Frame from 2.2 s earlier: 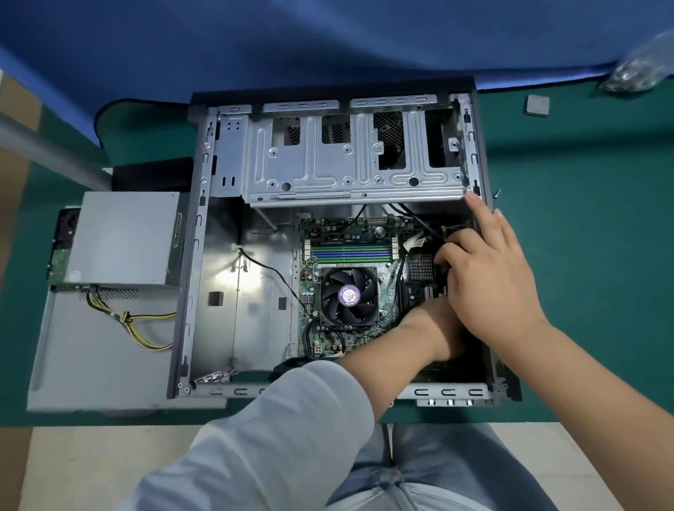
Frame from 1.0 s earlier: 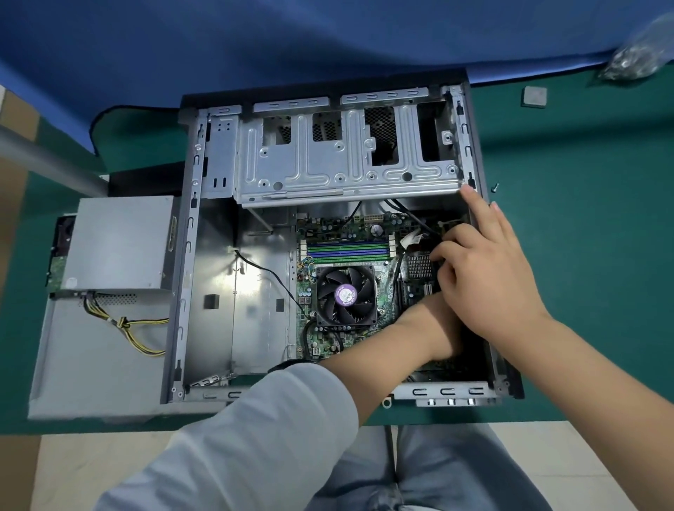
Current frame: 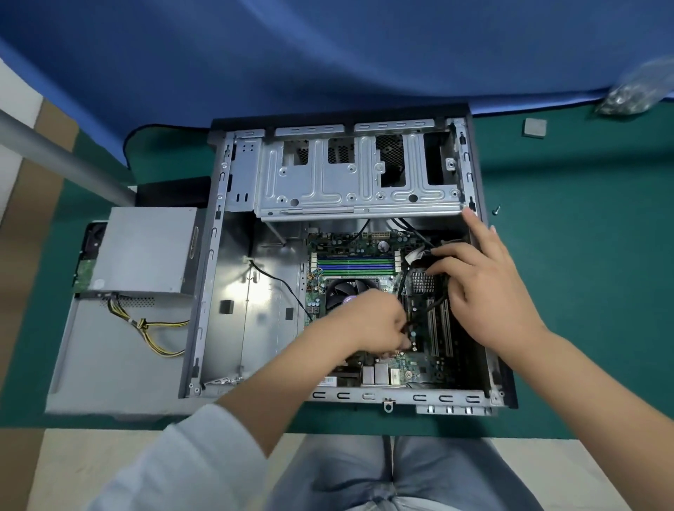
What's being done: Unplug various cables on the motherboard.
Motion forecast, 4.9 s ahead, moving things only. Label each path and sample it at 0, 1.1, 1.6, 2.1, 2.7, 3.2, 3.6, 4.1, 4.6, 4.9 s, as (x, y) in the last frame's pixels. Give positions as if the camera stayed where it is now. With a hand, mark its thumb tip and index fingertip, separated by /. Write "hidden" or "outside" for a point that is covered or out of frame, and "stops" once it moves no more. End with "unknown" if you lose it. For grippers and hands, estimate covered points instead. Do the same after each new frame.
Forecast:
black cable with orange connector: (427, 308) (491, 217) (476, 225) (472, 226) (469, 227) (468, 225) (464, 223) (461, 223) stops
left hand: (407, 339)/(392, 341) (450, 288)/(435, 277) (418, 270)/(428, 254) (437, 245)/(442, 242) (441, 245)/(442, 246) (437, 251)/(436, 248) (438, 244)/(437, 238) (441, 244)/(437, 251) (444, 247)/(442, 243) (434, 277)/(436, 267)
right hand: (452, 278)/(431, 275) (484, 245)/(471, 249) (473, 246)/(460, 251) (470, 246)/(457, 250) (468, 246)/(456, 252) (468, 245)/(455, 251) (464, 243)/(451, 252) stops

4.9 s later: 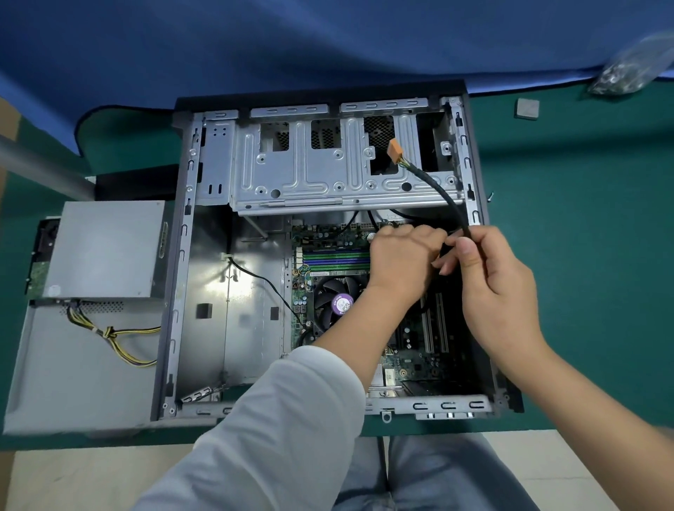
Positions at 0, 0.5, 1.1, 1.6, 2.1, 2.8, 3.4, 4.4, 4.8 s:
black cable with orange connector: (459, 216) (459, 215) (430, 232) (387, 266) (387, 231) (390, 216) (364, 161) (364, 163) (314, 139)
left hand: (428, 270)/(431, 260) (434, 236)/(431, 237) (382, 270)/(401, 250) (331, 190)/(340, 174) (345, 164)/(353, 142) (373, 164)/(370, 144) (344, 129)/(345, 120) (345, 145)/(332, 154) (241, 121)/(247, 124)
right hand: (464, 239)/(450, 246) (463, 240)/(449, 247) (425, 260)/(410, 275) (394, 290)/(377, 294) (388, 246)/(367, 240) (390, 223)/(378, 224) (361, 258)/(357, 260) (413, 238)/(409, 213) (440, 227)/(428, 198)

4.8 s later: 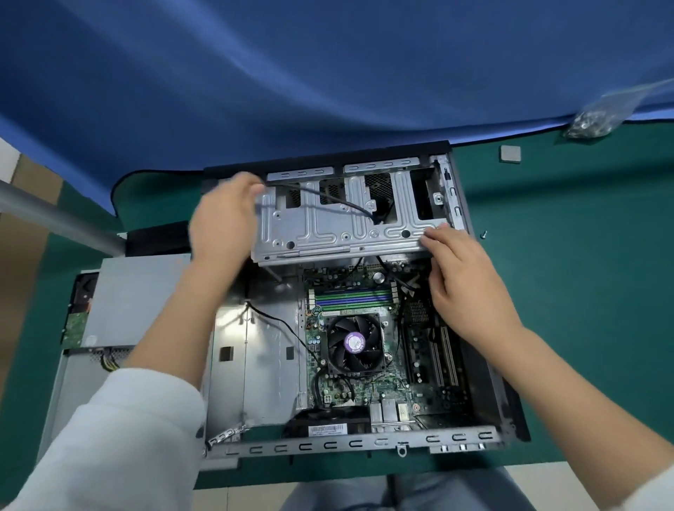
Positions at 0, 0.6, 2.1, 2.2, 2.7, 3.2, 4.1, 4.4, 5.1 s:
black cable with orange connector: (321, 194) (294, 201) (285, 214) stops
black cable with yellow connector: hidden hidden (400, 294) (407, 291) (406, 290) (387, 279) (392, 285) stops
left hand: (260, 187)/(265, 187) (334, 191)/(334, 194) (398, 328)/(402, 295) (400, 322)/(383, 285) (404, 332)/(404, 307) (407, 331)/(397, 311) (402, 326)/(405, 306) stops
right hand: (438, 268)/(425, 242) (440, 264)/(423, 242) (418, 328)/(420, 315) (427, 334)/(429, 318) (425, 321)/(425, 303) (424, 304)/(424, 297) (433, 292)/(423, 284) stops

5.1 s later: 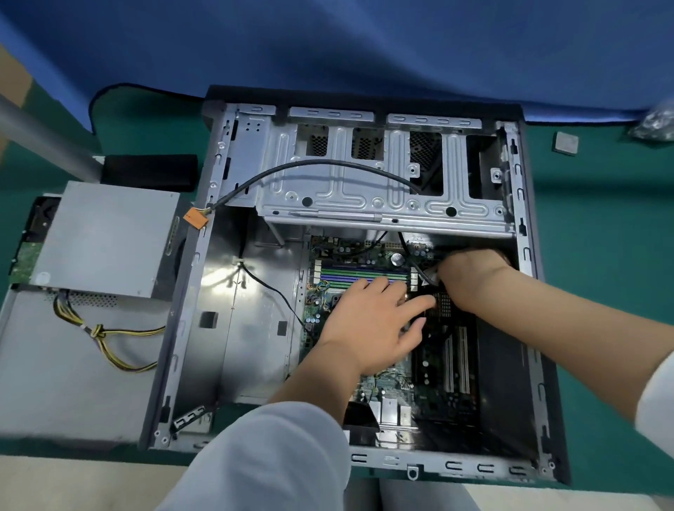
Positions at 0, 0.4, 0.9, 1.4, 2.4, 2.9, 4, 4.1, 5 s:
black cable with yellow connector: (414, 266) (413, 265) (410, 260) (411, 256) (431, 264) (407, 252) (390, 264) (389, 262) (384, 267)
left hand: (422, 315)/(431, 294) (416, 313)/(411, 297) (416, 311)/(413, 292) (416, 311)/(410, 293) (435, 307)/(430, 288) (463, 284)/(456, 276) (460, 279)/(451, 274) (461, 279)/(451, 266) (462, 268)/(452, 267)
right hand: (463, 287)/(449, 275) (453, 283)/(442, 277) (452, 280)/(446, 273) (449, 282)/(446, 273) (508, 270)/(500, 220) (526, 239)/(508, 235) stops

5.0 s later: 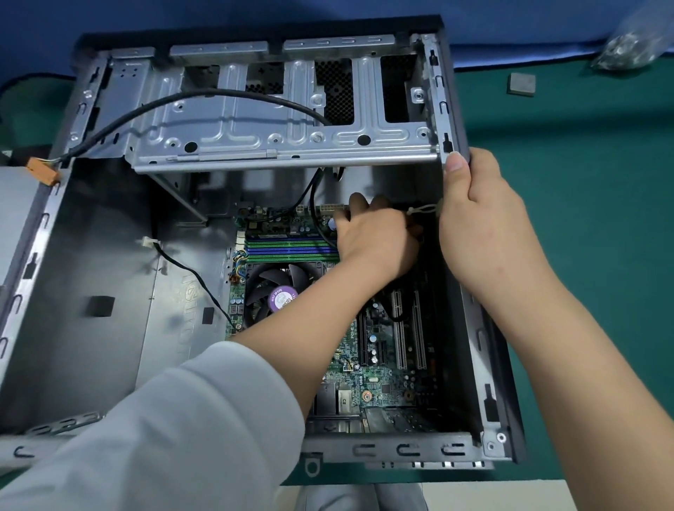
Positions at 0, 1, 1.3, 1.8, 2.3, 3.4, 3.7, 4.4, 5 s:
black cable with orange connector: (190, 94) (190, 94) (190, 94) (190, 94) (190, 94) (190, 94) (202, 71) (203, 63) (203, 63)
black cable with yellow connector: (323, 235) (323, 238) (325, 241) (317, 246) (355, 243) (338, 236) (333, 215) (346, 193) (309, 93)
left hand: (409, 224)/(402, 228) (407, 226)/(407, 227) (405, 226)/(405, 228) (385, 219)/(389, 213) (387, 237)/(393, 257) (303, 123)/(314, 113) (316, 111)/(334, 92) (342, 121)/(354, 118) (262, 53)/(280, 76)
right hand: (456, 153)/(440, 162) (454, 152)/(440, 158) (455, 151)/(440, 159) (454, 150)/(440, 155) (446, 162)/(453, 136) (334, 240)/(313, 237) (331, 214)/(305, 209) (340, 204)/(321, 203) (326, 199)/(315, 188)

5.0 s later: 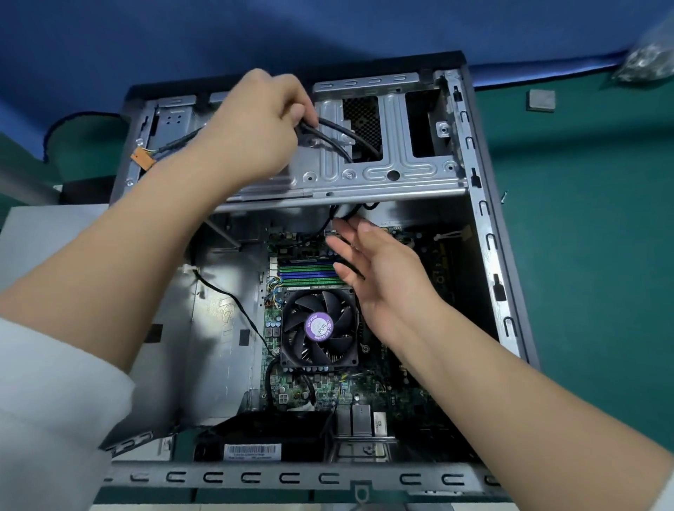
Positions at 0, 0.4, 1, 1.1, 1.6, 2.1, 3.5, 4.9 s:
black cable with orange connector: (326, 138) (326, 138) (270, 114) (270, 113) (261, 87) stops
black cable with yellow connector: (337, 129) (348, 130) (299, 104) (299, 103) (309, 92) stops
black cable with white label: hidden hidden (377, 298) (377, 298) (377, 298) (388, 280) (412, 317) (420, 313)
left hand: (296, 100)/(312, 118) (351, 118)/(331, 111) (273, 122)/(257, 104) (272, 123)/(258, 101) (359, 217)/(370, 211) (392, 279)/(386, 265) (428, 230)/(427, 221) (427, 236)/(428, 227)
right hand: (356, 228)/(346, 220) (348, 253)/(340, 201) (364, 248)/(335, 241) (400, 239)/(372, 220) (472, 233)/(441, 195) (472, 232)/(432, 212) (474, 229)/(433, 219) (488, 202)/(495, 172)

